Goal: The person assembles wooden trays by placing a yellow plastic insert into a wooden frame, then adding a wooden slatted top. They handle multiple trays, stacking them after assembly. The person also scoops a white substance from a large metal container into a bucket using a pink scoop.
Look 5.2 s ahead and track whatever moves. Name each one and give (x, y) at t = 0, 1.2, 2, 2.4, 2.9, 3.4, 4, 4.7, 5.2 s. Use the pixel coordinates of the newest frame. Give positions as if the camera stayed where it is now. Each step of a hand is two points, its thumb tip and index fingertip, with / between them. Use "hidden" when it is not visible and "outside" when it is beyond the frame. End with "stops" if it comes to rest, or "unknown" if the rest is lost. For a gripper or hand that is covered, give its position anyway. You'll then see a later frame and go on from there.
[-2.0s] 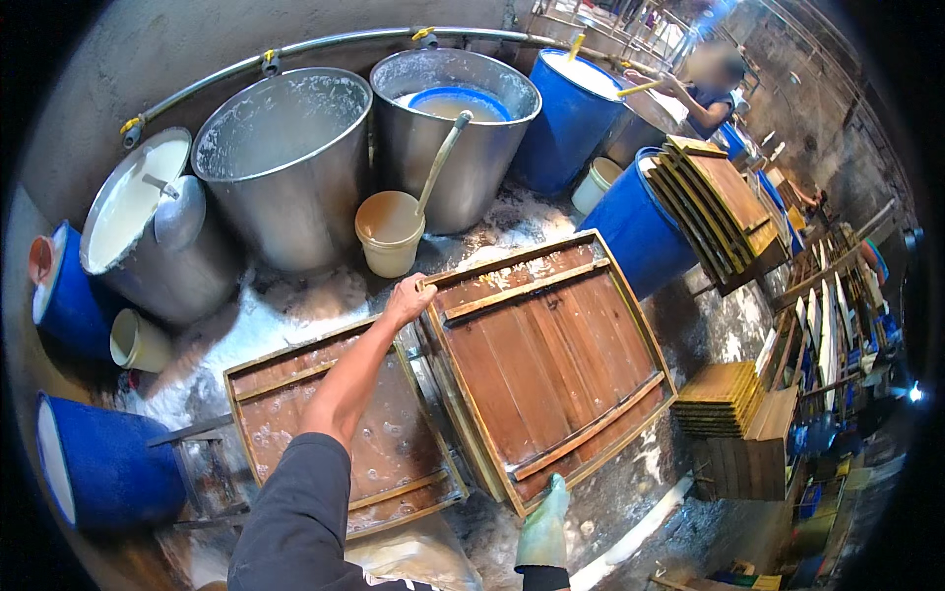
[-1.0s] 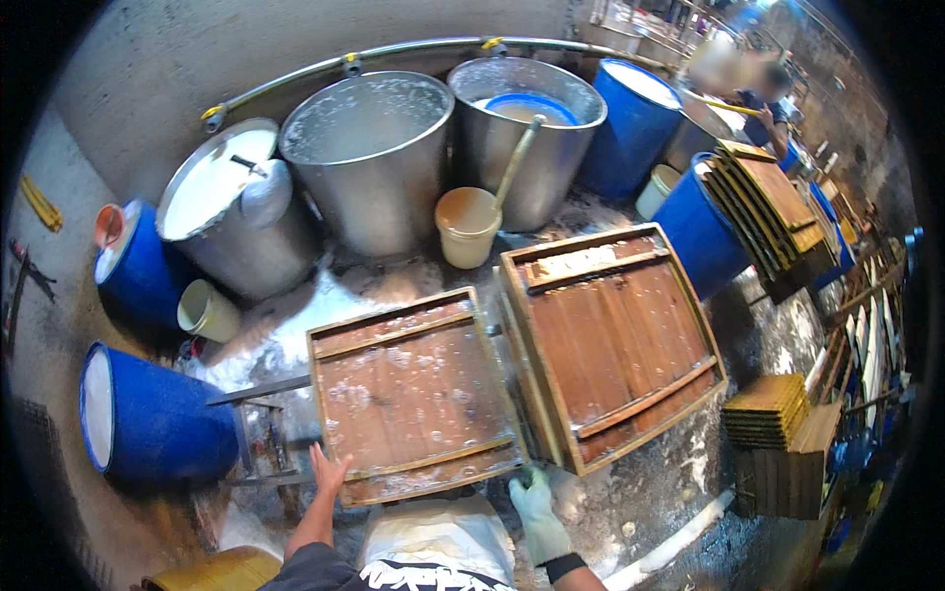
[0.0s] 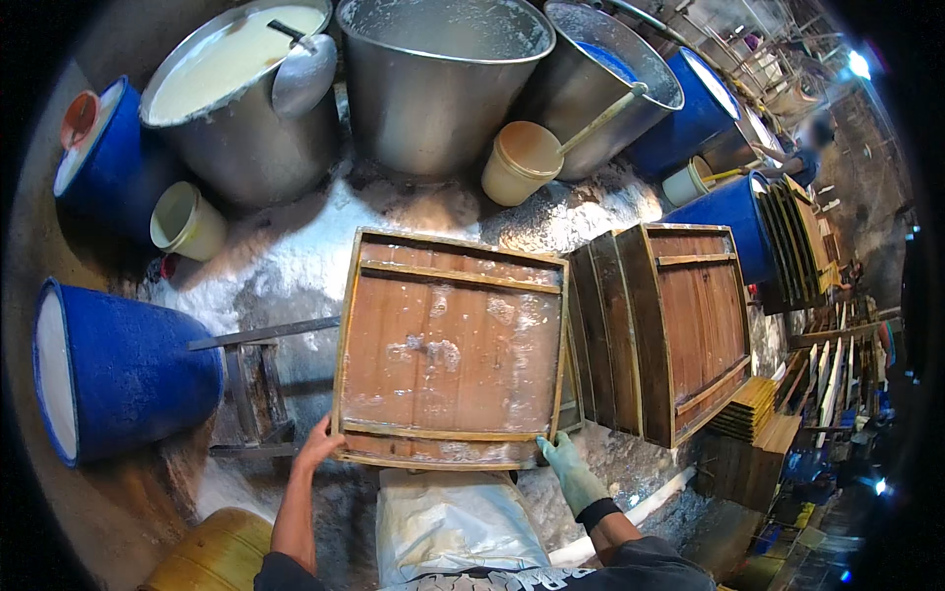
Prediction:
square wooden tray with slatted lid: (450, 352) (537, 391) (568, 390) (654, 340) (718, 323) (712, 320) (730, 317) stops
square wooden tray with dark-knotted lid: hidden hidden hidden hidden (514, 364) (514, 364) (514, 364) (489, 355) (483, 355)
left hand: (347, 434)/(341, 411) (410, 405)/(398, 407) (376, 339)/(395, 343) (528, 298)/(521, 293) (657, 283)/(646, 283) (656, 278)/(616, 289) (356, 512)/(357, 519) (434, 445)/(383, 451) (442, 445)/(387, 451)
right hand: (542, 438)/(551, 432) (645, 421)/(649, 384) (664, 416)/(665, 381) (706, 350)/(698, 343) (756, 377)/(765, 375) (759, 365)/(767, 362) (654, 450)/(651, 449) (571, 361)/(568, 363) unknown

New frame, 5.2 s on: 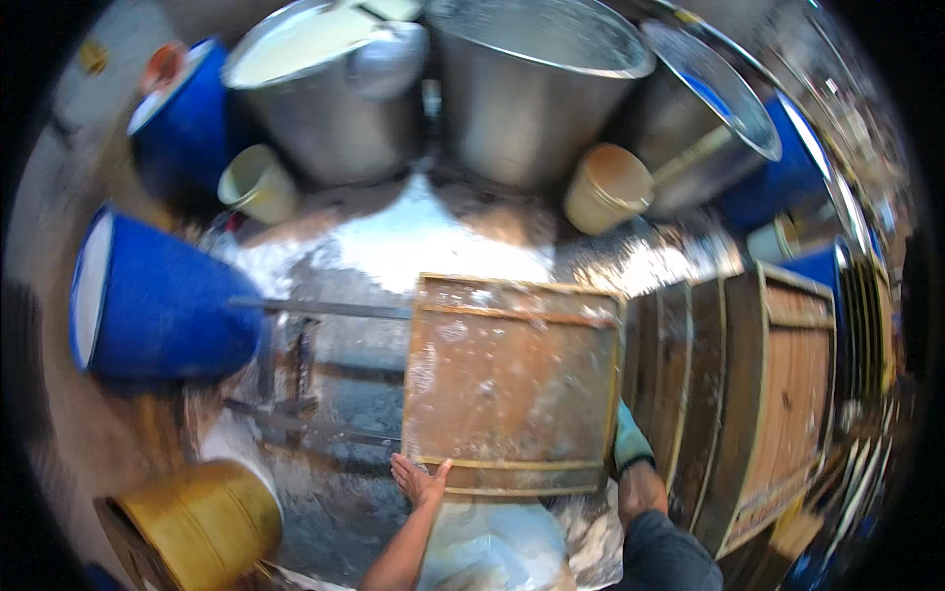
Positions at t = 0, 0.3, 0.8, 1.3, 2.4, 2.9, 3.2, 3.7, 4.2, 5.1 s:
square wooden tray with dark-knotted lid: (512, 384) (489, 394) (460, 407) (479, 378) (525, 422) (730, 443) (771, 425) (816, 416) (813, 423) (828, 403)
left hand: (449, 464)/(392, 455) (428, 463)/(373, 445) (408, 464)/(347, 436) (428, 456)/(370, 430) (351, 347)/(380, 349) (528, 319)/(546, 309) (657, 319)/(647, 320) (750, 360)/(736, 366) (753, 372)/(707, 359) (305, 566)/(315, 563)

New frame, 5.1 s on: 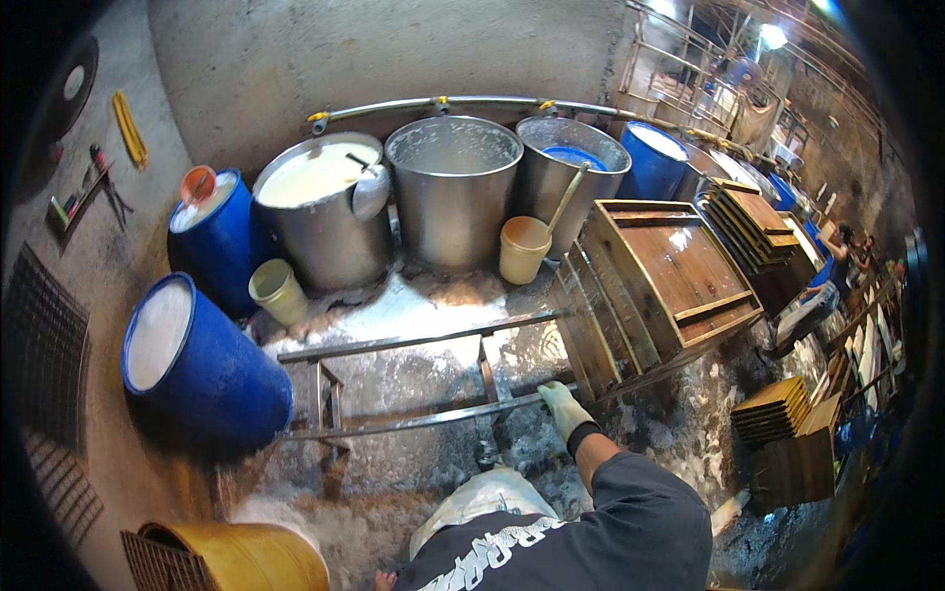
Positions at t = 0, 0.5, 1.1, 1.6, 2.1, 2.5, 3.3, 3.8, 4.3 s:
left hand: (369, 555)/(378, 561) (329, 565)/(342, 564) (222, 492)/(231, 492) (127, 417)/(134, 413) (122, 372)/(129, 371) (134, 318)/(138, 317) (138, 286)/(142, 288) (192, 216)/(194, 219) (200, 198)/(197, 196)
right hand: (537, 388)/(537, 391) (465, 442)/(470, 449) (326, 387)/(330, 387) (294, 402)/(302, 405) (302, 391)/(308, 397) (311, 311)/(315, 315) (328, 275)/(333, 280) (337, 239)/(340, 243) (337, 238)/(342, 246)

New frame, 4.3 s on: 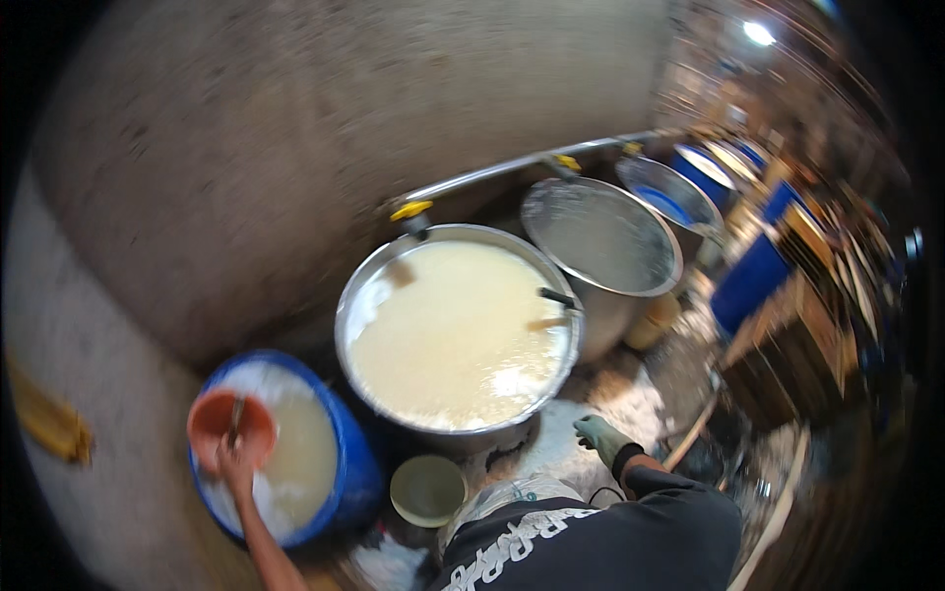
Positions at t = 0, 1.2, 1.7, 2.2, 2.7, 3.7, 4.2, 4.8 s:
orange-pink plastic scoop with crossbar handle: (232, 430) (269, 445) (265, 412) (335, 366) (352, 337) (368, 330) (384, 320) (432, 293)
left hand: (241, 442)/(225, 433) (274, 458)/(261, 456) (259, 426)/(248, 437) (327, 380)/(306, 386) (340, 355)/(322, 351) (355, 345)/(343, 335) (369, 336)/(349, 325) (405, 314)/(389, 300)
right hand: (573, 424)/(575, 428) (573, 428)/(574, 430) (361, 379)/(353, 393) (406, 315)/(384, 322) (454, 290)/(428, 287) (425, 299)/(403, 304) (427, 305)/(404, 312) (476, 293)/(459, 289)

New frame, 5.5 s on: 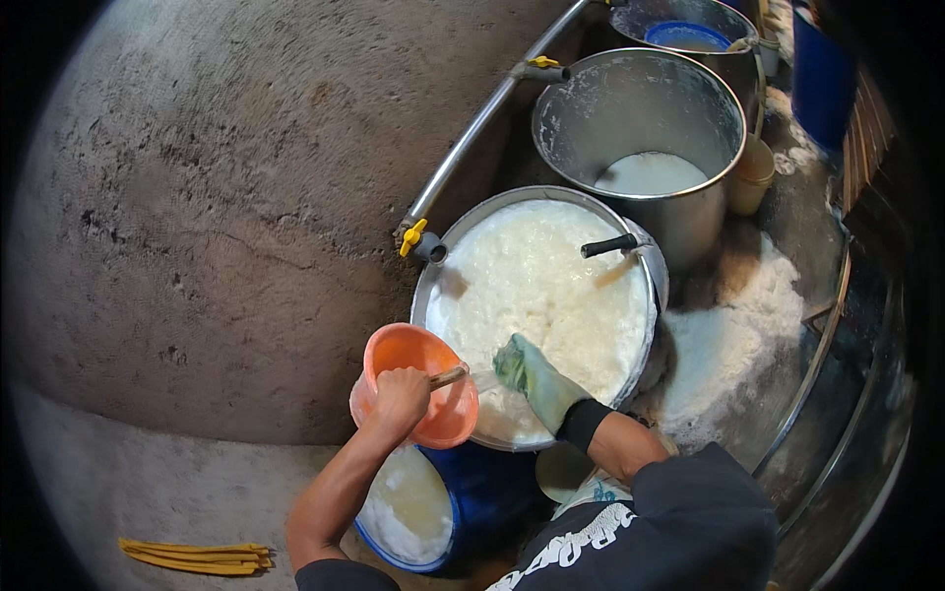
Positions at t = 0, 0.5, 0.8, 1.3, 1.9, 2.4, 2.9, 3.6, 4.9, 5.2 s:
orange-pink plastic scoop with crossbar handle: (418, 386) (393, 478) (405, 512) (392, 545) stops
left hand: (426, 393)/(413, 391) (397, 487)/(393, 489) (412, 517)/(409, 520) (455, 477)/(444, 468) (649, 413)/(640, 397) (739, 355)/(738, 337) (793, 387)/(803, 375) (751, 567)/(762, 565) outside unknown
right hand: (507, 340)/(499, 353) (670, 310)/(665, 317) (756, 370)/(754, 377) (777, 427)/(781, 425) (788, 413)/(789, 416) (807, 474)/(806, 476) outside outside outside outside

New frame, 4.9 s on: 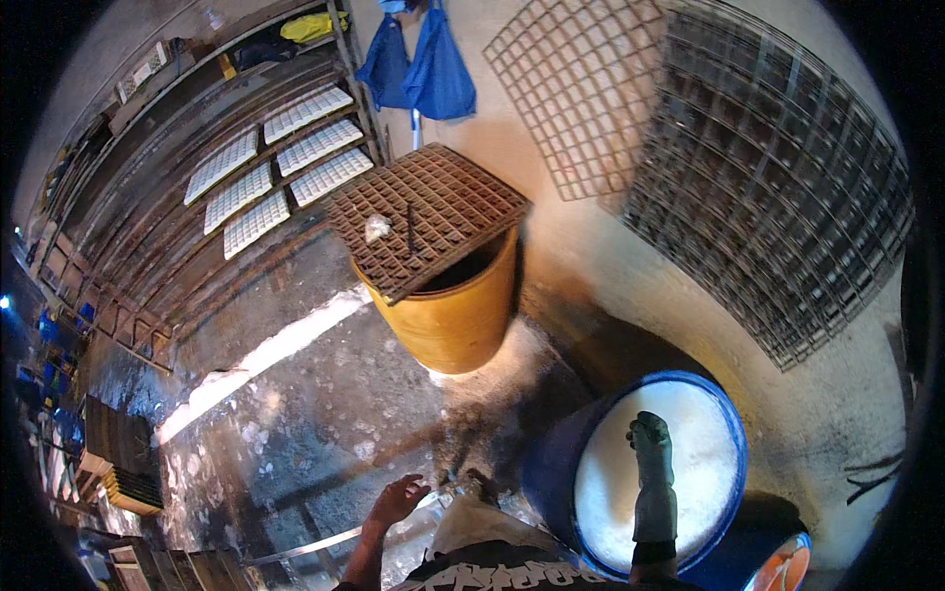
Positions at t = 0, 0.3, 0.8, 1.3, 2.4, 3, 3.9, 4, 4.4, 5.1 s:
left hand: (429, 491)/(421, 479) (373, 469)/(365, 459) (348, 478)/(343, 473) (287, 400)/(283, 405) (172, 441)/(177, 445) (131, 504)/(130, 507) (143, 565)/(145, 570) stops
right hand: (636, 429)/(640, 417) (561, 386)/(567, 372) (392, 384)/(394, 378) (337, 358)/(341, 368) (280, 343)/(288, 348) (189, 399)/(196, 399) (137, 569)/(138, 576) (137, 567)/(138, 574) (126, 563)/(126, 568) (126, 564)/(126, 568)

